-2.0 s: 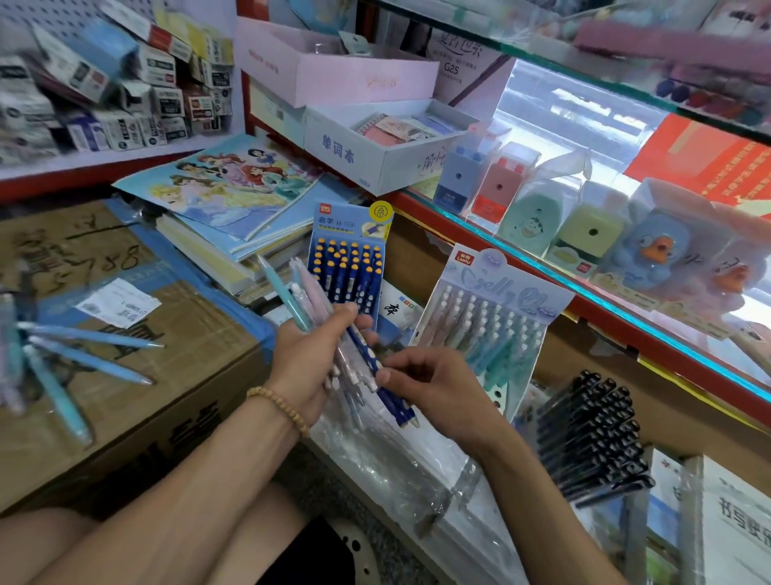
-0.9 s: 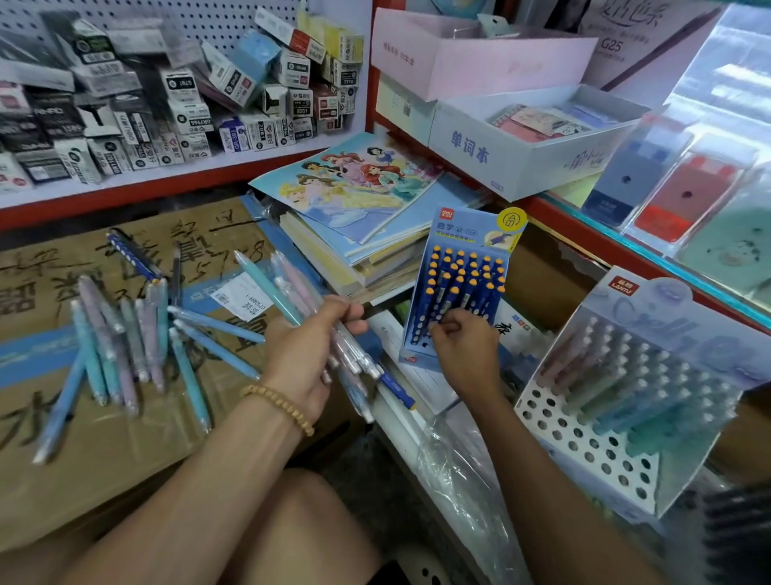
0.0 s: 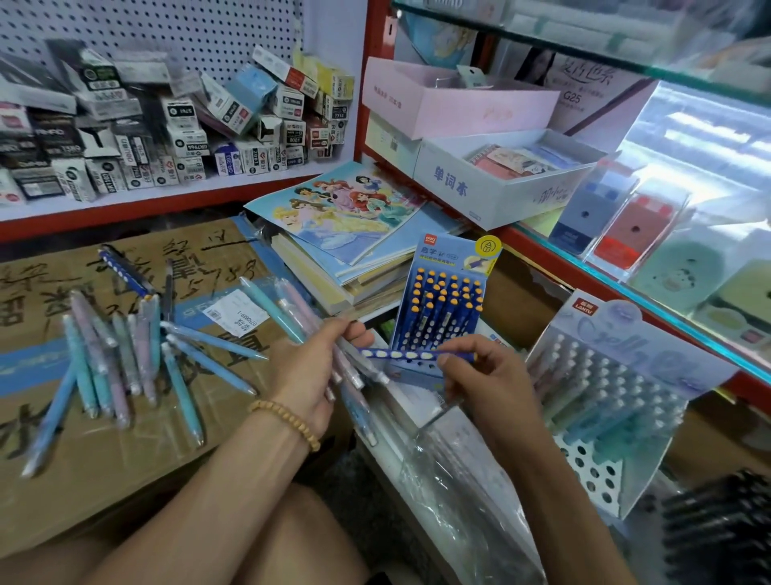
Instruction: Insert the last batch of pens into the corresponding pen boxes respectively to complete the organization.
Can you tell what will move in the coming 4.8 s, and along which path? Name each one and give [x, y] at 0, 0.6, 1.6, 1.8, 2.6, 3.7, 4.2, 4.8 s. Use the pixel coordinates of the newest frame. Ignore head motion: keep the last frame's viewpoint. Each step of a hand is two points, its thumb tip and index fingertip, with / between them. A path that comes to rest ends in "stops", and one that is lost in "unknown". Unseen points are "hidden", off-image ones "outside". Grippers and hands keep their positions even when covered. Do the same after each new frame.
bunch of pastel pens: [323, 350] [336, 366] [333, 357] [331, 357] [349, 357] [450, 408] [446, 396] [438, 386]
dark blue dotted pen: [416, 355] [475, 316] [421, 326] [418, 326] hidden hidden hidden hidden
pale green pen: hidden hidden hidden hidden [390, 375] [606, 421] [577, 420] hidden
teal pen: [281, 321] [309, 329] [305, 323] [302, 323] [318, 325] [429, 363] [423, 361] [408, 355]
left hand: [352, 319]/[354, 326] [369, 339]/[365, 347] [367, 323]/[363, 336] [368, 324]/[363, 338] [382, 324]/[376, 335] [488, 374]/[481, 382] [481, 364]/[475, 371] [462, 349]/[459, 356]
right hand: [437, 358]/[435, 357] [498, 302]/[491, 297] [422, 318]/[433, 333] [419, 318]/[430, 331] [412, 341]/[404, 373] [639, 407]/[638, 425] [588, 407]/[596, 432] [548, 416]/[541, 455]

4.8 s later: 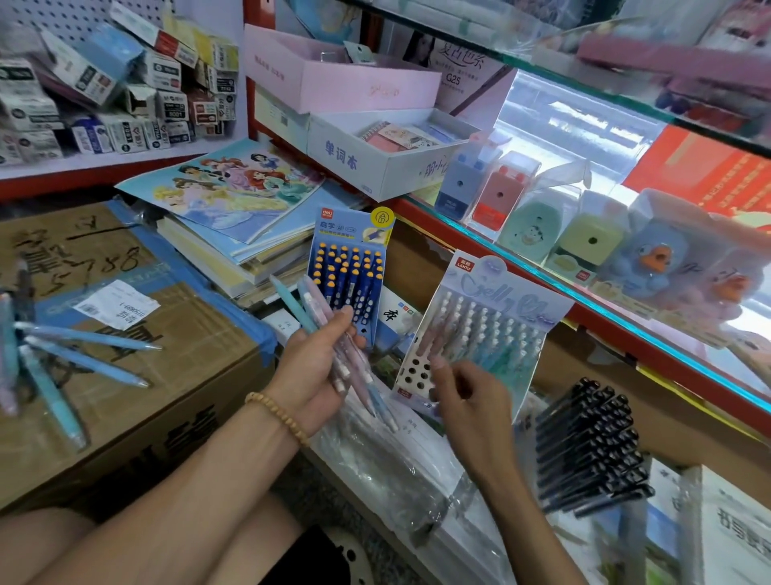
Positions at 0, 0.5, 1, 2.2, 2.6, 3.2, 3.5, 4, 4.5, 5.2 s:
bunch of pastel pens: [337, 347] [346, 363] [365, 377] [370, 393] [355, 385] [343, 363] [351, 368] [345, 365] [333, 356] [342, 342]
light blue pen: [375, 398] [452, 368] [524, 371] hidden hidden hidden hidden hidden hidden hidden
pink pen: hidden hidden [381, 371] [399, 388] [448, 365] [438, 337] [444, 328] [447, 328] [441, 338] hidden
pink pen: hidden hidden hidden hidden hidden hidden hidden [349, 396] [346, 376] [382, 365]
light blue pen: hidden hidden hidden hidden hidden [345, 337] [358, 344] [346, 338] [326, 335] [350, 336]
teal pen: [306, 322] [326, 334] [353, 345] [370, 356] [351, 352] [333, 336] [345, 340] [337, 341] [314, 335] [334, 334]
left hand: [357, 310]/[354, 317] [369, 341]/[375, 347] [399, 358]/[403, 370] [415, 376]/[411, 382] [392, 364]/[395, 380] [376, 344]/[383, 351] [386, 354]/[390, 363] [372, 339]/[380, 357] [362, 319]/[368, 337] [387, 343]/[390, 350]
right hand: [434, 359]/[432, 394] [508, 370]/[492, 375] [542, 354]/[551, 347] [422, 356]/[412, 369] [451, 340]/[439, 338] [474, 337]/[468, 334] [489, 301]/[493, 292] [465, 307]/[470, 296] [445, 314]/[442, 314] [380, 400]/[374, 402]

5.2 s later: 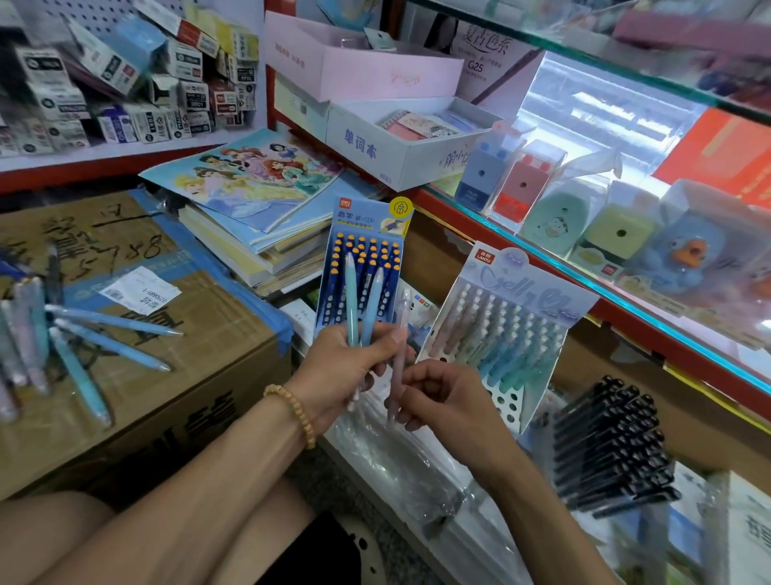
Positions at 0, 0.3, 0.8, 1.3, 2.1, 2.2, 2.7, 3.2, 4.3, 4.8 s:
bunch of pastel pens: [359, 332] [381, 338] [379, 342] [374, 350] hidden hidden hidden hidden hidden hidden
pink pen: [399, 356] [404, 399] [470, 326] [459, 337] hidden hidden hidden hidden hidden hidden
light blue pen: [367, 326] [389, 348] [390, 338] [385, 359] [450, 373] [469, 374] [549, 377] [518, 369] hidden hidden
teal pen: [352, 323] [376, 332] [378, 336] [372, 336] [376, 344] [389, 346] [428, 375] [412, 374] [494, 379] [566, 378]
left hand: [405, 334]/[408, 341] [431, 372]/[425, 372] [404, 325]/[414, 337] [401, 339]/[424, 344] [427, 351]/[425, 363] [438, 362]/[438, 369] [433, 361]/[439, 388] [426, 357]/[432, 365] [453, 372]/[451, 370] [451, 401]/[460, 411]
right hand: [396, 391]/[391, 393] [437, 332]/[437, 343] [501, 295]/[507, 286] [470, 310]/[465, 313] [472, 386]/[468, 391] [510, 372]/[497, 382] [563, 371]/[570, 371] [525, 354]/[528, 365] [546, 393]/[539, 393] [597, 350]/[594, 357]

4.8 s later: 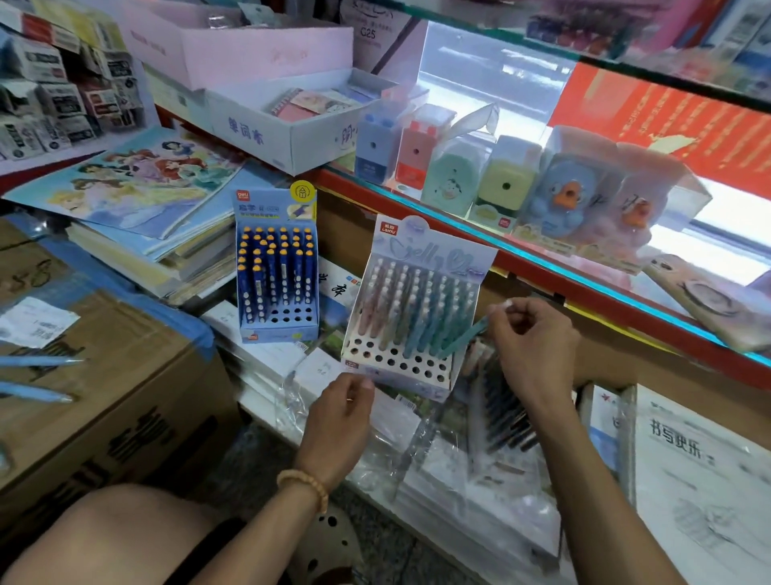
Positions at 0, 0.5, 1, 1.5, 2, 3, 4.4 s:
teal pen: [473, 332] [471, 332] [464, 331] [455, 335] hidden hidden hidden
light blue pen: [24, 361] [24, 361] [24, 361] [24, 361] [24, 361] outside outside
light blue pen: [22, 391] [22, 391] [22, 391] [22, 391] [22, 391] [77, 391] [72, 406]
left hand: [370, 374]/[380, 382] [354, 387]/[363, 393] [350, 389]/[359, 393] [345, 390]/[355, 389] [261, 388]/[276, 383] outside outside
right hand: [495, 301]/[495, 308] [493, 300]/[492, 309] [485, 301]/[484, 313] [467, 314]/[469, 318] [375, 358]/[365, 347] outside outside

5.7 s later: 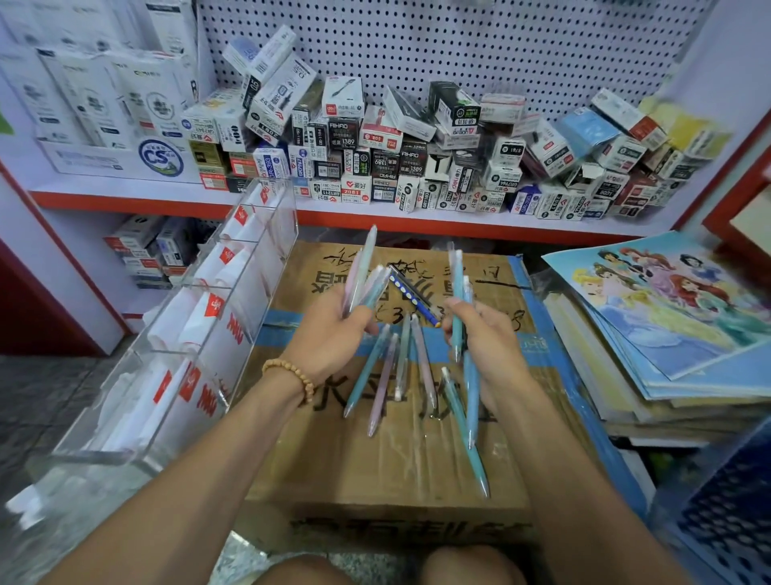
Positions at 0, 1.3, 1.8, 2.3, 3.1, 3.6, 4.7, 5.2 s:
bunch of pastel pens: [359, 296] [698, 528] outside outside outside outside outside hidden
teal pen: [458, 308] outside hidden outside outside outside hidden hidden
left hand: [368, 309]/[371, 312] outside outside outside outside outside outside unknown
right hand: [446, 299]/[441, 319] outside unknown

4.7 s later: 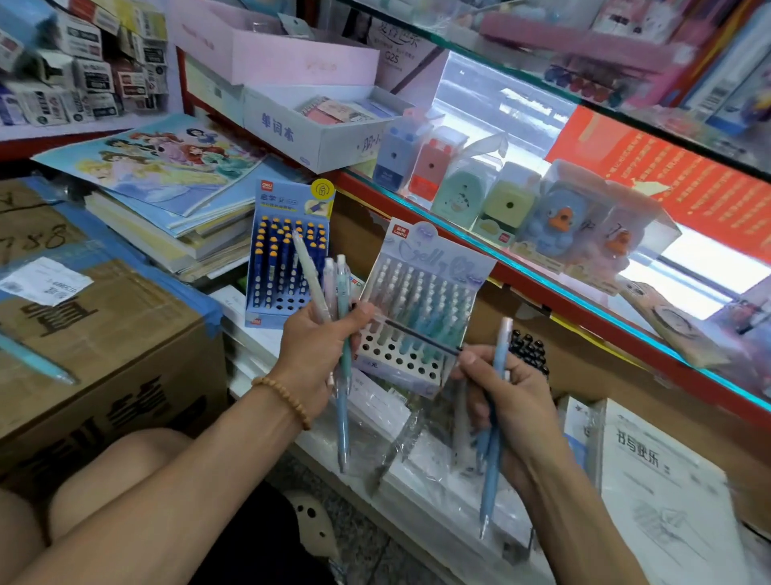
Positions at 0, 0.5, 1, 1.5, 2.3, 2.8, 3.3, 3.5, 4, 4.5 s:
bunch of pastel pens: [335, 338] [410, 407] [399, 413] [406, 403] [365, 358] [351, 357] [330, 351] [330, 351] [328, 349] [335, 354]
thin black pen: [422, 338] [595, 424] [545, 434] [528, 440] hidden hidden hidden hidden hidden hidden
light blue pen: [496, 386] [671, 460] [595, 456] [569, 437] [422, 405] [448, 338] [440, 337] [439, 336] [436, 342] [426, 341]
light blue pen: [492, 464] [652, 534] [595, 533] [586, 531] [495, 456] [495, 411] [481, 399] [475, 401] [468, 408] [453, 413]
left hand: [375, 307]/[367, 310] [448, 382]/[442, 396] [435, 384]/[429, 395] [447, 390]/[437, 393] [403, 340]/[402, 344] [386, 331]/[381, 336] [364, 321]/[359, 323] [363, 322]/[361, 324] [361, 319]/[358, 321] [367, 329]/[364, 329]
right hand: [459, 358]/[455, 364] [644, 404]/[632, 423] [570, 410]/[570, 427] [526, 406]/[533, 416] [458, 350]/[444, 358] [464, 329]/[470, 317] [450, 319]/[461, 312] [449, 317]/[460, 312] [437, 326]/[443, 337] [429, 320]/[434, 336]

